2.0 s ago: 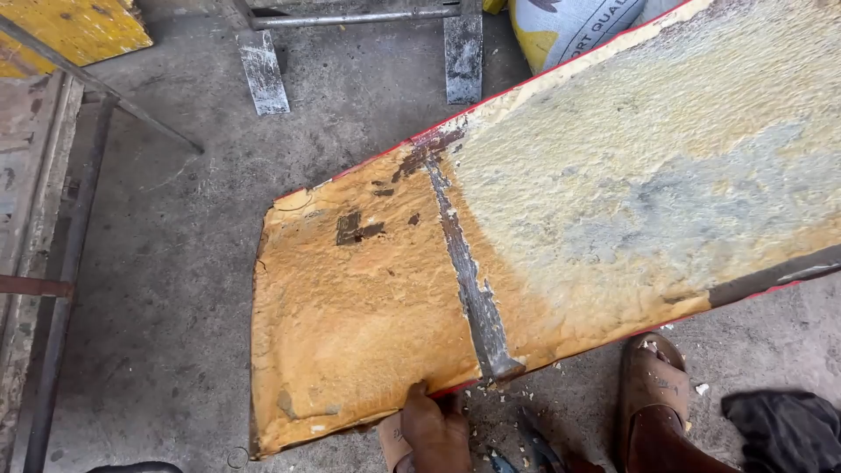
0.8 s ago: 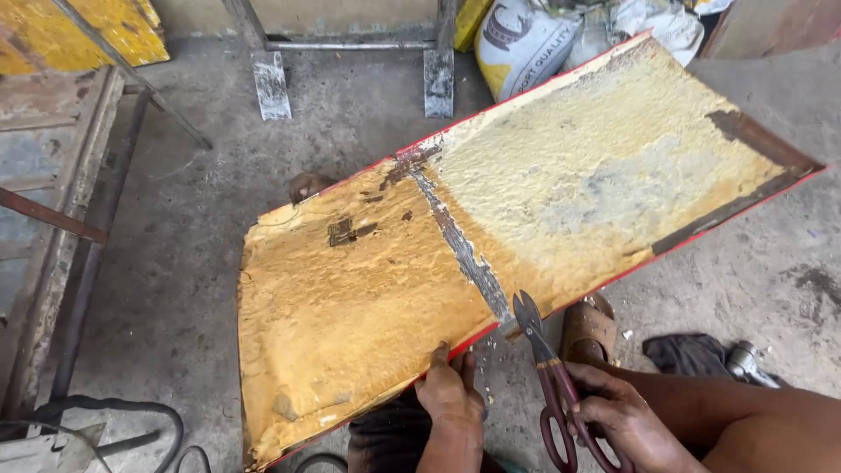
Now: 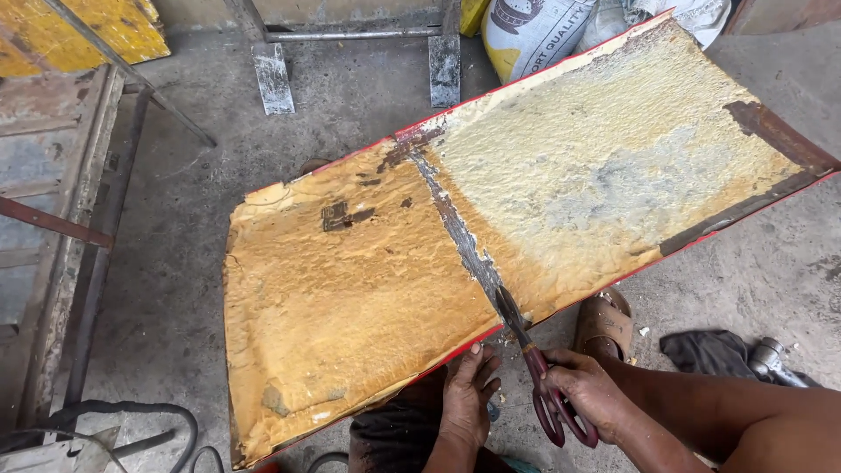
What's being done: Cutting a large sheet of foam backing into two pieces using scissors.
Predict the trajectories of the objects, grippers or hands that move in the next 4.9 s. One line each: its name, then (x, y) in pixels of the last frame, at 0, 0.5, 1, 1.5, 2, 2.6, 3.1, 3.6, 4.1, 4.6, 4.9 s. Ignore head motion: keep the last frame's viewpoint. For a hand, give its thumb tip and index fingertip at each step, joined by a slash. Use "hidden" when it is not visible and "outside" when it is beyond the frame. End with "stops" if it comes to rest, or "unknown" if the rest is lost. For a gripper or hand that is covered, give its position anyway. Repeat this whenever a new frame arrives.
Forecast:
large foam-backed sheet with red edges: (484, 226) (475, 229) (471, 228) (476, 231) (473, 223) (471, 223) (471, 227) (469, 226) (465, 229) (469, 231) (474, 231)
large scissors with maroon handles: (535, 363) (530, 375) (523, 389) (509, 402) (542, 362) (502, 308) (494, 302) (491, 309) (492, 315) stops
left hand: (473, 348)/(482, 348) (517, 361)/(514, 340) (529, 374)/(525, 352) (510, 355)/(513, 360) (427, 333)/(458, 334) (429, 341)/(444, 346) (429, 342)/(446, 346) (424, 344)/(442, 347) (505, 345)/(491, 344) (508, 324)/(516, 342) (509, 327)/(511, 340)
right hand: (551, 381)/(535, 367) (531, 390)/(522, 383) (548, 407)/(533, 401) (528, 458)/(518, 407) (554, 388)/(542, 428) (509, 309)/(505, 331) (496, 312)/(495, 315) (483, 333)/(490, 317) (487, 344)/(489, 322) (505, 332)/(491, 331) (510, 304)/(505, 316)

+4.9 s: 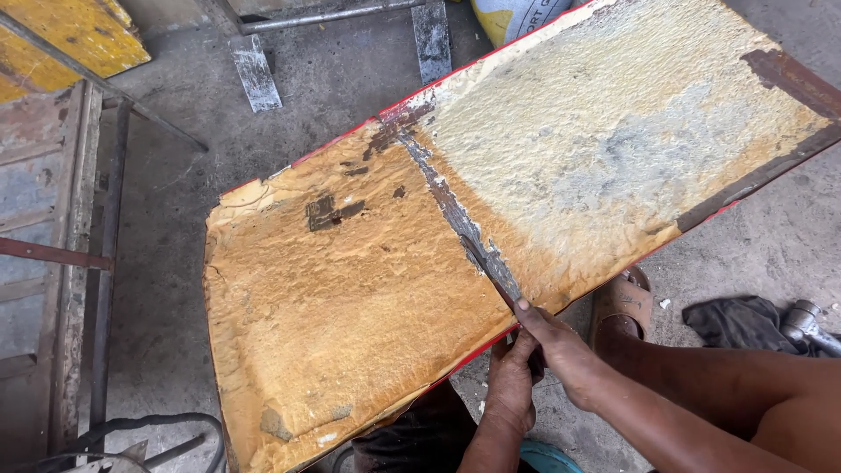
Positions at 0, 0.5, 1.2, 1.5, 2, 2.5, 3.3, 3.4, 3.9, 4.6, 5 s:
large foam-backed sheet with red edges: (477, 214) (474, 214) (467, 210) (463, 214) (458, 209) (470, 209) (470, 201) stops
large scissors with maroon handles: (513, 306) (510, 308) (505, 303) (503, 306) (501, 304) (505, 303) (504, 297) stops
left hand: (527, 321)/(531, 331) (536, 333)/(528, 329) (531, 316)/(536, 344) (530, 327)/(540, 351) (527, 338)/(521, 350) (525, 359)/(514, 346) (457, 326)/(460, 275) (456, 330)/(459, 275) (453, 337)/(458, 276) (463, 334)/(466, 278) (498, 362)/(502, 355)
right hand: (526, 299)/(522, 306) (527, 304)/(509, 313) (523, 306)/(507, 313) (520, 309)/(514, 305) (522, 314)/(511, 327) (533, 296)/(509, 303) (507, 307)/(511, 292) (506, 297)/(507, 298) (501, 309)/(508, 287) (506, 323)/(503, 294) (499, 321)/(499, 296)

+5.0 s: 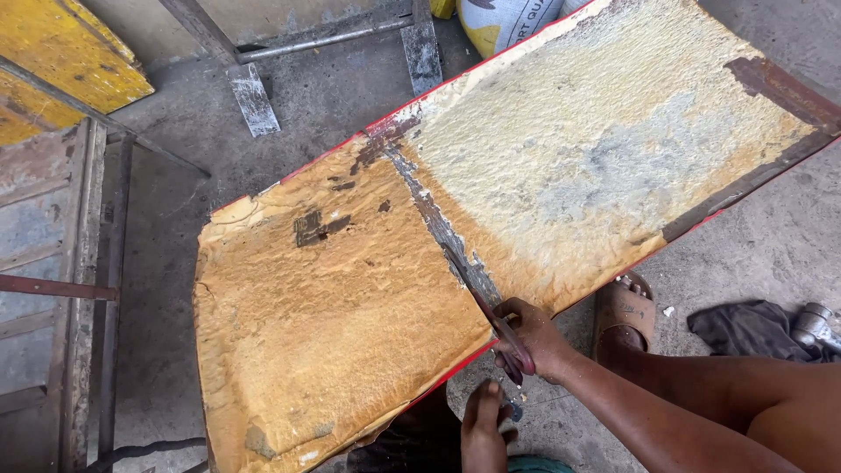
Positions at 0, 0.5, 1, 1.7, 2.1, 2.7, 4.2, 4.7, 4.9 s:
left hand: (493, 391)/(499, 383) (508, 361)/(511, 353) (514, 366)/(514, 356) (519, 358)/(531, 356) (520, 341)/(514, 357) (520, 341)/(519, 349) (426, 367)/(461, 348) (440, 358)/(449, 342) (441, 358)/(453, 346)
right hand: (495, 348)/(495, 322) (488, 351)/(495, 332) (491, 354)/(498, 334) (521, 302)/(502, 318) (513, 315)/(501, 325) (510, 328)/(501, 328) (508, 316)/(500, 342) (538, 307)/(528, 323) (592, 287)/(595, 289)

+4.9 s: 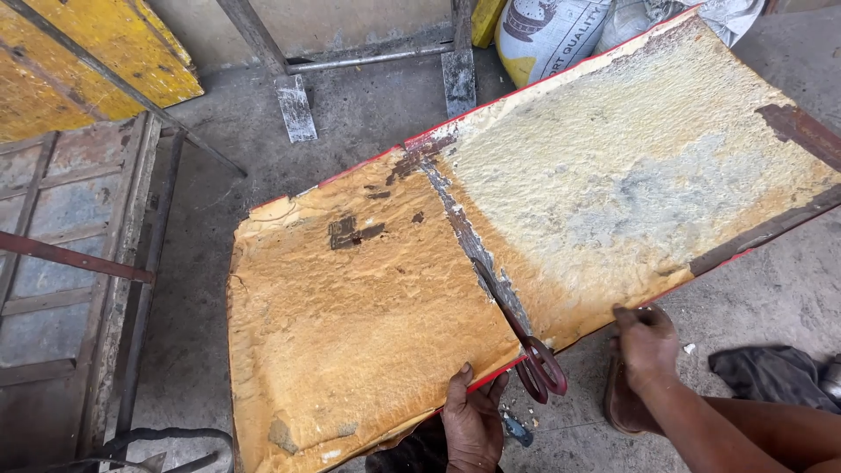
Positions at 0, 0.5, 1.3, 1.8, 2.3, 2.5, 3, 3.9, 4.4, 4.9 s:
large foam-backed sheet with red edges: (495, 238) (494, 241) (497, 242) (511, 237) (506, 250) (512, 247) (515, 258) (524, 249) (482, 203) (518, 184)
large scissors with maroon handles: (522, 336) (519, 339) (519, 333) (529, 329) (524, 340) (534, 332) (542, 341) (557, 352) (772, 432) (796, 444)
left hand: (464, 368)/(476, 358) (462, 371)/(461, 352) (464, 369)/(457, 349) (465, 357)/(473, 341) (458, 356)/(466, 350) (462, 356)/(468, 350) (466, 356)/(473, 351) (444, 340)/(452, 340) (370, 202)/(383, 193) (386, 155)/(362, 185)
right hand: (619, 312)/(621, 315) (651, 275)/(643, 277) (658, 270)/(658, 262) (689, 296)/(692, 291) (665, 321)/(658, 331) (645, 336)/(640, 348) (592, 353)/(565, 352) (574, 345)/(560, 360) outside/(772, 457) outside/(785, 456)

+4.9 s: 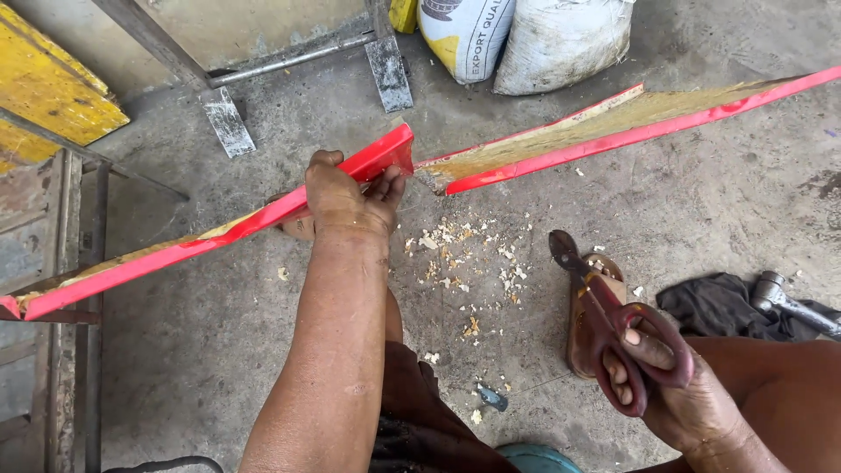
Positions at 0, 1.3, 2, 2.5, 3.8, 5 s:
large foam-backed sheet with red edges: (427, 173) (447, 227) (452, 225) (448, 226) (445, 227) (446, 233)
large scissors with maroon handles: (610, 315) (482, 292) (484, 284) (471, 292) (468, 300) (465, 298)
left hand: (333, 162)/(317, 185) (420, 319)/(427, 311) (421, 318)/(429, 309) (419, 320)/(429, 312) (482, 303)/(485, 314) (470, 320)/(476, 325)
right hand: (629, 335)/(607, 325) (499, 282)/(488, 308) (500, 265)/(475, 284) (477, 297)/(468, 293) (476, 313)/(462, 303) (480, 278)/(463, 305)

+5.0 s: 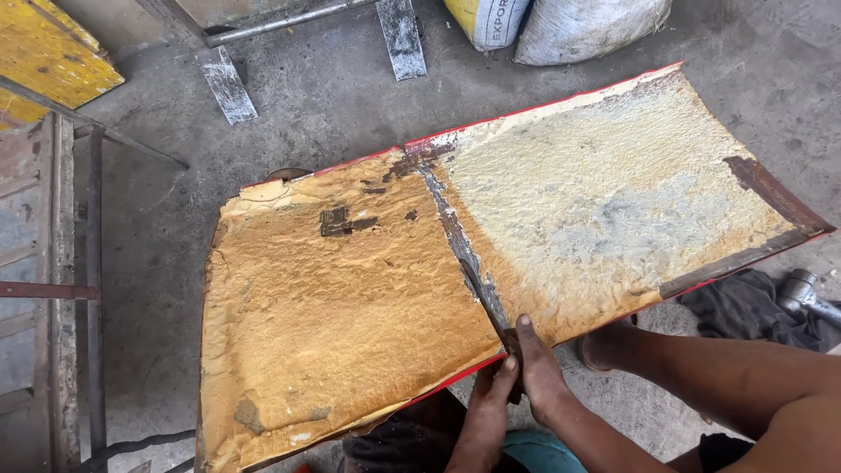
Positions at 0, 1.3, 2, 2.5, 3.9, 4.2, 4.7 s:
large scissors with maroon handles: (502, 331) (504, 322) (503, 316) stops
left hand: (510, 363)/(512, 360) (442, 358)/(463, 304) (445, 358)/(462, 303) (444, 359)/(463, 304) (515, 357)/(517, 356) (517, 357)/(524, 360) (526, 351)/(528, 350)
right hand: (527, 316)/(498, 338) (537, 308)/(503, 345) (518, 317)/(509, 333) (507, 318)/(502, 324) (493, 329)/(500, 326) (507, 333)/(498, 325) (529, 304)/(504, 326)

